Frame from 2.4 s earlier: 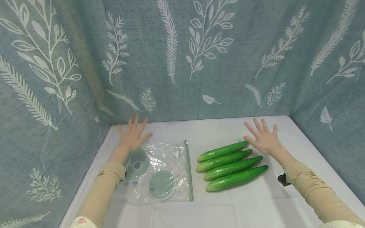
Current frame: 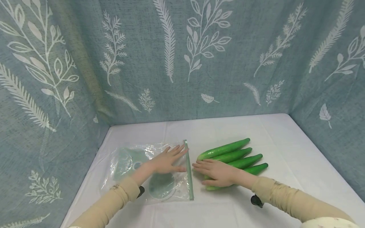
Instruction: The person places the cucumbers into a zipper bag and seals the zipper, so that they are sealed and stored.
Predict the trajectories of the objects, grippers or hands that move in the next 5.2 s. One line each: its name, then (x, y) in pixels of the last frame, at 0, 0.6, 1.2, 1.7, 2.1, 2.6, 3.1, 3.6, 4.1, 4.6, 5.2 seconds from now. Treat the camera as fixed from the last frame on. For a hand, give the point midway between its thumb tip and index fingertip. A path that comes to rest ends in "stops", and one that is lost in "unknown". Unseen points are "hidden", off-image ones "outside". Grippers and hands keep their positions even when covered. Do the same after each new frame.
left hand: (180, 157) (181, 167) (181, 169) (180, 171) (179, 169) (176, 164) (173, 157) (171, 156) stops
right hand: (190, 172) (189, 177) (186, 180) (182, 180) stops

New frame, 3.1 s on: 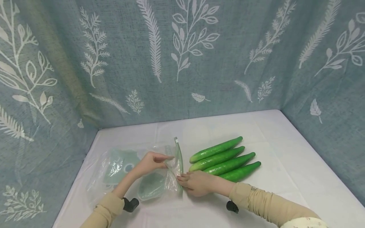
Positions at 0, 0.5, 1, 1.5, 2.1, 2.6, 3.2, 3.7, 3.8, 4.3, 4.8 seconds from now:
right hand: (174, 183) (174, 183) (175, 183) (175, 183) (174, 183) (174, 182) (178, 173) (190, 162) (194, 158) (216, 140) (227, 133)

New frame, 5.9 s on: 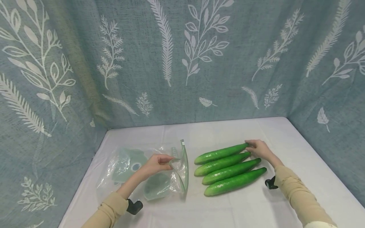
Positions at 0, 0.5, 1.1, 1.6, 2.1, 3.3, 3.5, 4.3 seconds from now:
right hand: (236, 144) (239, 147) (240, 148) (241, 147) (241, 147) (241, 146) (241, 145) (242, 150)

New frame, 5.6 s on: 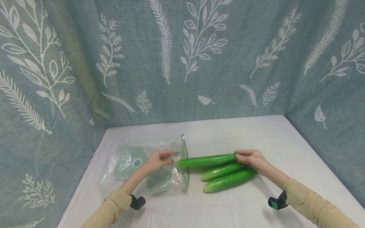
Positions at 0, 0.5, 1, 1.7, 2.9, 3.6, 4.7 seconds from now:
green cucumber: (206, 161) (200, 166) (195, 168) (185, 173) (164, 178) (154, 178) (153, 178)
right hand: (227, 153) (220, 156) (215, 158) (203, 168) (184, 174) (175, 177) (175, 174)

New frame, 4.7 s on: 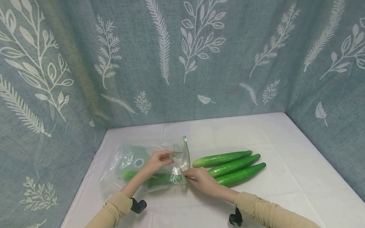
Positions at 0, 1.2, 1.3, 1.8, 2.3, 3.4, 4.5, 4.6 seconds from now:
right hand: (176, 174) (192, 171) (193, 170) (203, 164) (217, 151) (238, 151) stops

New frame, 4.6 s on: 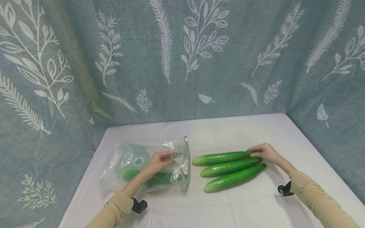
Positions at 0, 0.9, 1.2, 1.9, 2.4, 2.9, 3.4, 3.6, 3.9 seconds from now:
green cucumber: (222, 157) (223, 154) (222, 152) (218, 152) (217, 155) (210, 158) (204, 162) (200, 165) (194, 167)
right hand: (239, 152) (241, 149) (241, 148) (238, 148) (236, 150) (229, 151) (221, 154) (219, 155) (213, 158)

